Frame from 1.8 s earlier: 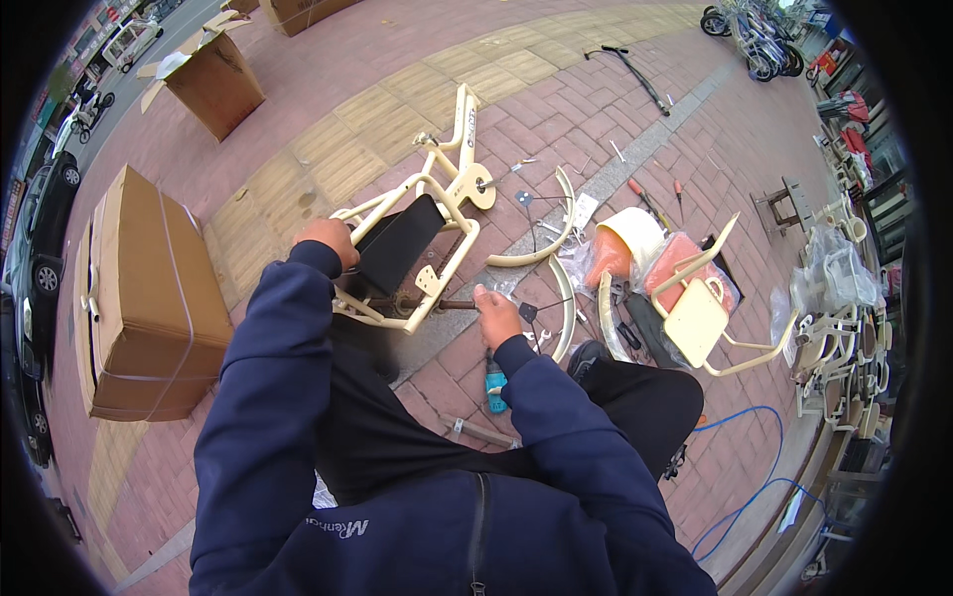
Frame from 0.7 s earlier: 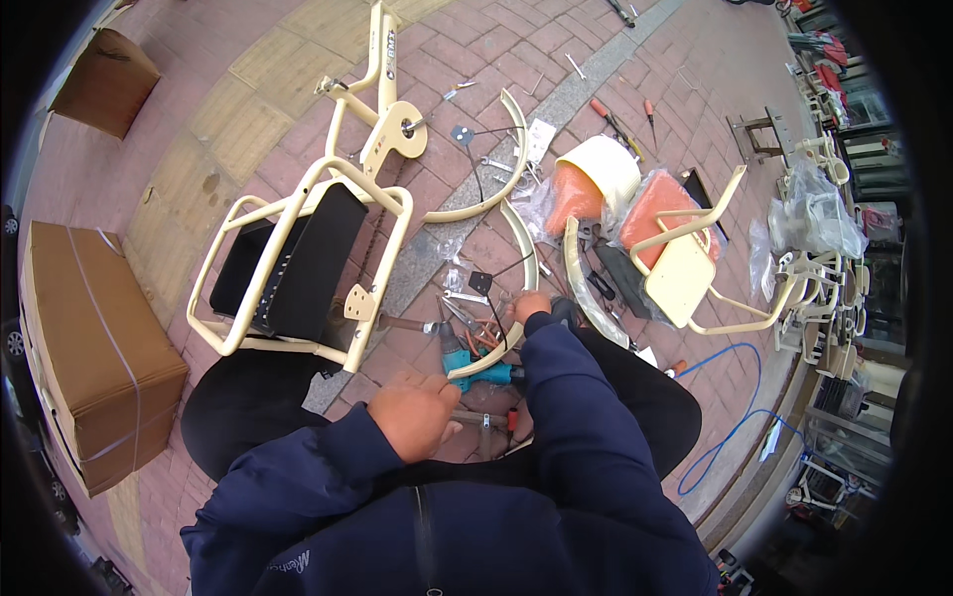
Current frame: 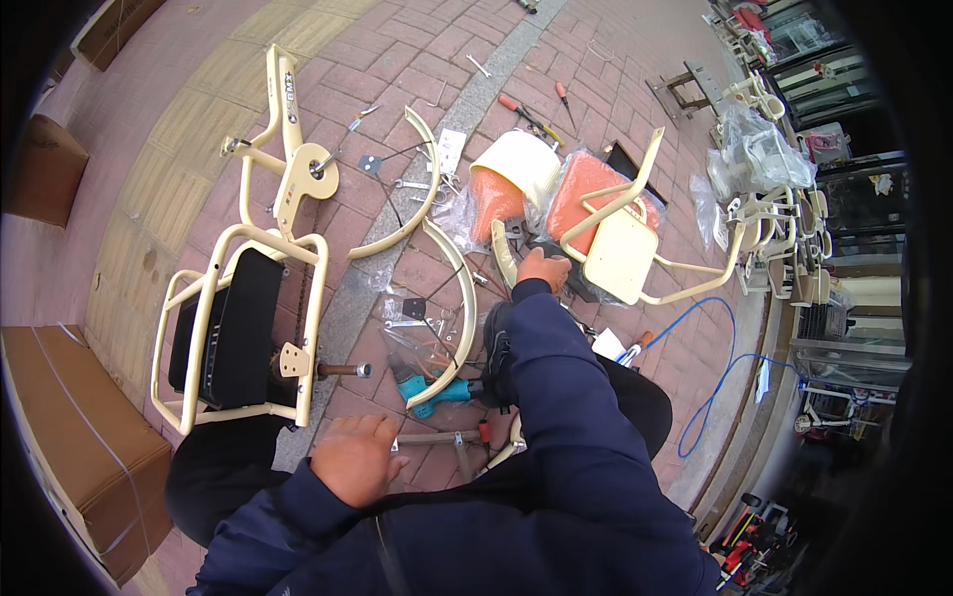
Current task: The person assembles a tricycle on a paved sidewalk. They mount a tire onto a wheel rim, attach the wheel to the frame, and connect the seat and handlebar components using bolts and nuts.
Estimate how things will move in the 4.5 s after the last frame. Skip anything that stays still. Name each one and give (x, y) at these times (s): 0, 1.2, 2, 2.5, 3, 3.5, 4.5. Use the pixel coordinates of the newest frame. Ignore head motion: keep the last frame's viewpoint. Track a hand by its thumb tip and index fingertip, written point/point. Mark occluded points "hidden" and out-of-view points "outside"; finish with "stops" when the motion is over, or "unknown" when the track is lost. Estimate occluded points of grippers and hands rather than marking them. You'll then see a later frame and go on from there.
cream tubular seat frame with backrest: (621, 253) (387, 283) (222, 311) (199, 277) (216, 279) (269, 292) (88, 344)
left hand: (401, 462)/(393, 427) (403, 523)/(141, 452) (50, 369)/(73, 294) (40, 330)/(80, 258) (59, 311)/(92, 251) (97, 307)/(134, 274) (36, 385)/(29, 348)

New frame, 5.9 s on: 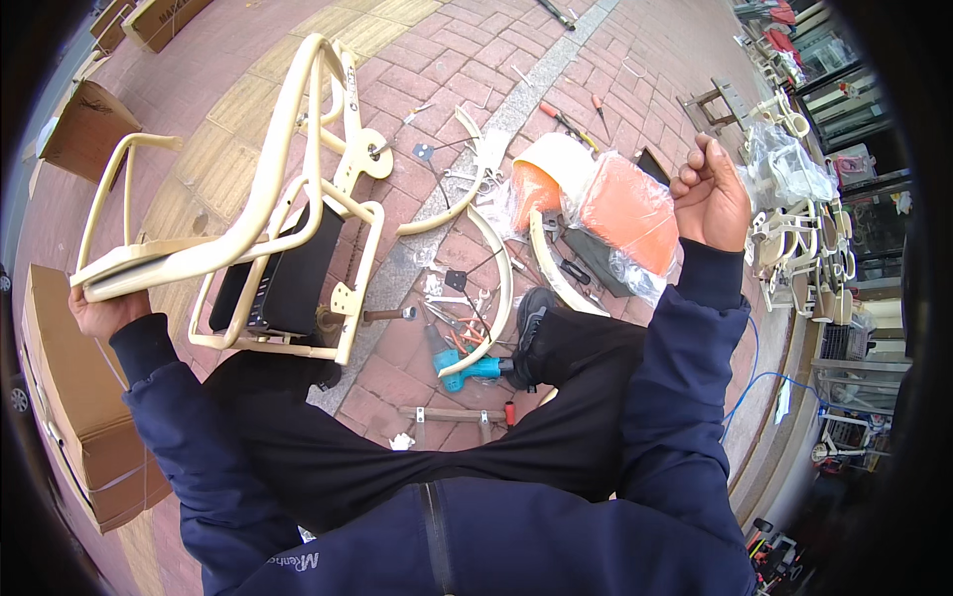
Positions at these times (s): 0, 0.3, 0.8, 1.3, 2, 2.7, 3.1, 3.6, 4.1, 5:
cream tubular seat frame with backrest: (171, 261) (162, 261) (175, 334) (148, 382) (175, 392) (190, 377) (203, 351) (194, 327) (289, 227) (476, 231)
orange saddle in plastic bag: (532, 191) (532, 191) (532, 191) (528, 173) (563, 266) (617, 300) stops
cream plastic basket: (558, 167) (558, 167) (558, 167) (558, 167) (558, 167) (526, 166) (535, 164) stops
clear bag of pedals and parts: hidden hidden hidden hidden hidden (516, 214) (516, 214) (453, 262) (578, 165) (580, 212)
left hand: (77, 283)/(89, 259) (78, 279)/(89, 261) (78, 319)/(82, 334) (61, 354)/(67, 337) (63, 364)/(68, 354) (76, 348)/(84, 337) (84, 340)/(87, 342) (78, 337)/(90, 322) (131, 223)/(182, 230) (435, 217)/(445, 225)
right hand: (717, 147)/(700, 140) (662, 256)/(652, 257) (528, 244)/(526, 239) (559, 184)/(563, 183) (592, 264)/(609, 266) (561, 187)/(564, 151) (548, 175)/(570, 167) (472, 250)/(474, 247) (613, 161)/(625, 166) (613, 195)/(598, 188)

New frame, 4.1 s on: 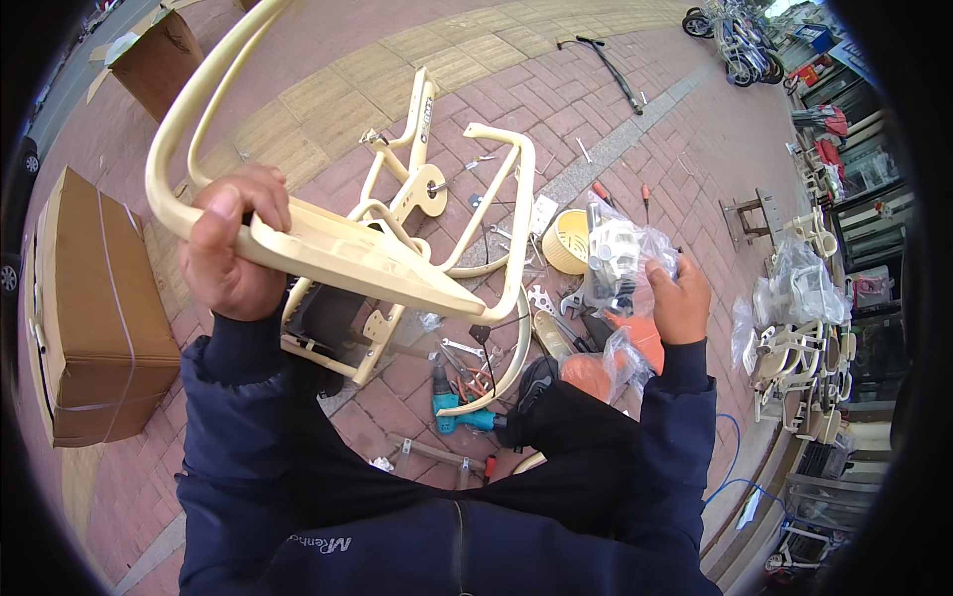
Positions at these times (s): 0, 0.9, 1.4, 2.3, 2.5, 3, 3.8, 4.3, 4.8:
cream tubular seat frame with backrest: (365, 256) (508, 292) (488, 251) stops
clear bag of pedals and parts: (622, 264) (613, 307) (529, 361) (476, 322) (495, 322) (486, 312) (508, 322) (480, 309) (488, 306)
left hand: (220, 204)/(267, 227) (473, 268)/(480, 278) (517, 359)/(531, 313) (475, 303)/(464, 313) (487, 321)/(482, 331) (466, 285)/(443, 264) (479, 373)/(443, 358) (485, 356)/(482, 351) (483, 319)/(463, 264)
right hand: (653, 267)/(661, 273) (645, 298)/(634, 288) (531, 327)/(530, 334) (478, 332)/(493, 337) (529, 293)/(542, 300) (529, 302)/(523, 293) (565, 293)/(570, 277) (506, 311)/(507, 293) (526, 298)/(523, 282)

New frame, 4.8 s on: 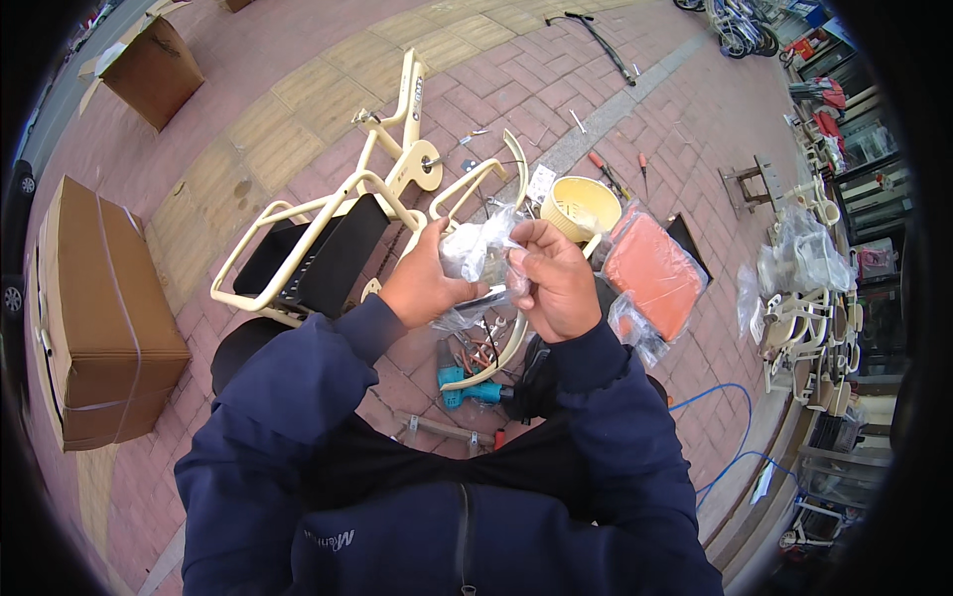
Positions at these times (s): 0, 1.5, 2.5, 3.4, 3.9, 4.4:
clear bag of pedals and parts: (481, 261) (471, 256) (473, 244) (477, 311) (443, 373) (422, 391)
small clear bag of bolts and nuts: hidden hidden hidden (422, 227) (425, 225) (458, 264)
left hand: (478, 278)/(456, 225) (465, 252)/(480, 231) (465, 262)/(473, 257) (407, 224)/(414, 227) (411, 212)/(416, 219) (448, 245)/(455, 250)
right hand: (518, 251)/(514, 235) (528, 256)/(518, 242) (510, 264)/(509, 257) (489, 296)/(486, 299) (448, 375)/(452, 381) (506, 275)/(501, 260)

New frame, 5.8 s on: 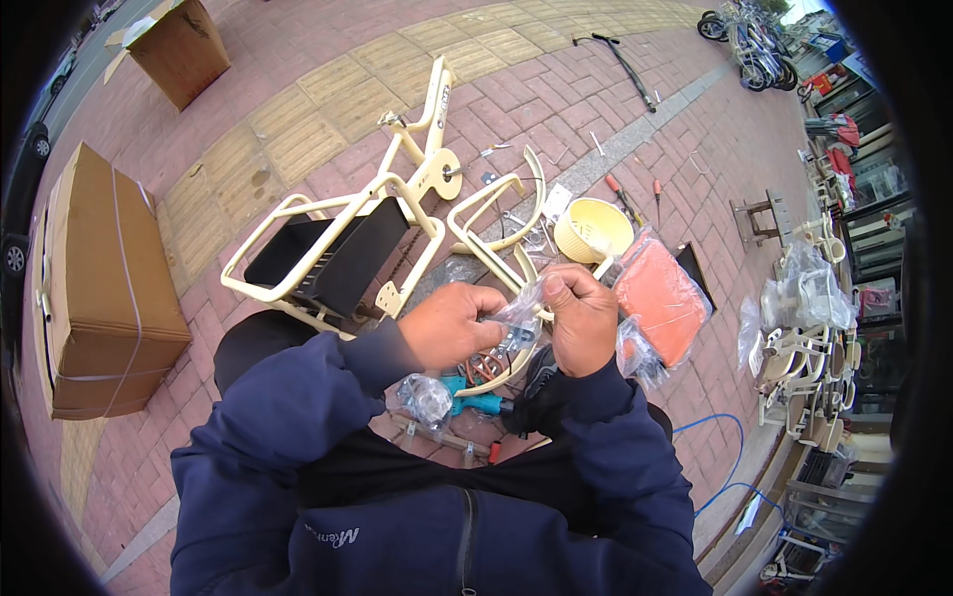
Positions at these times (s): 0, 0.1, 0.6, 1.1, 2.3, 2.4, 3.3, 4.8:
small clear bag of bolts and nuts: (520, 319) (522, 314) (493, 283) (506, 285) (461, 330) (459, 324) (459, 306) (456, 304)
left hand: (501, 335)/(503, 328) (507, 325)/(509, 327) (475, 252)/(486, 266) (489, 280)/(500, 271) (431, 252)/(433, 250) (426, 253)/(426, 250) (399, 261)/(393, 248) (416, 260)/(411, 249)
right hand: (541, 280)/(536, 283) (547, 273)/(537, 276) (521, 286)/(519, 290) (546, 267)/(517, 272) (476, 347)/(474, 342) (472, 343)/(472, 341) (477, 335)/(477, 331) (483, 337)/(482, 335)

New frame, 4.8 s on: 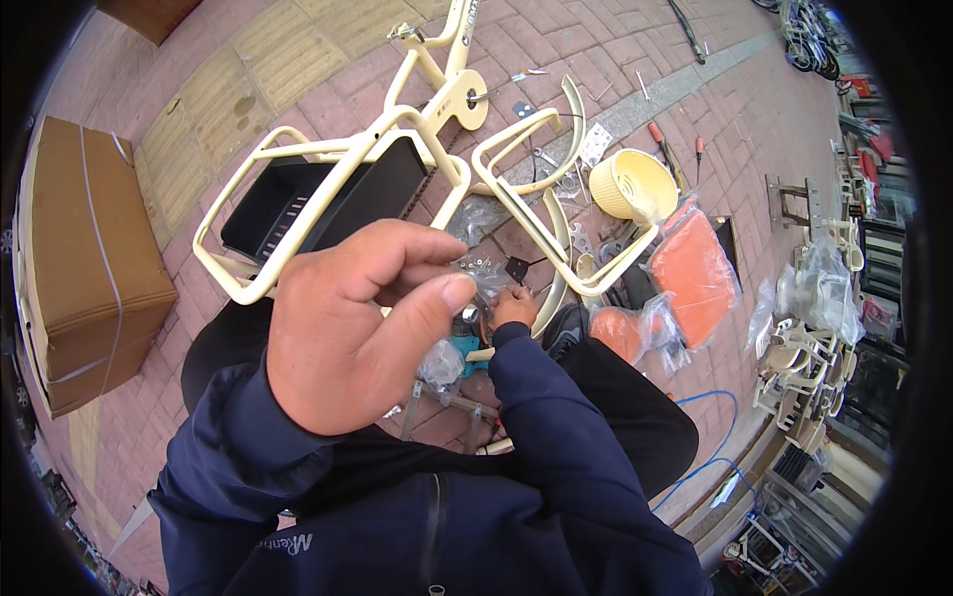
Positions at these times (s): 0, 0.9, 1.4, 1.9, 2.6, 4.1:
left hand: (459, 285)/(447, 255) (449, 299)/(425, 257) (435, 309)/(390, 270) (441, 301)/(391, 261) (438, 313)/(387, 266) (441, 323)/(393, 272)
right hand: (500, 290)/(498, 286) (480, 284)/(481, 277) (496, 286)/(503, 284) (489, 277)/(486, 283) (482, 269)/(489, 268) (474, 275)/(479, 270)

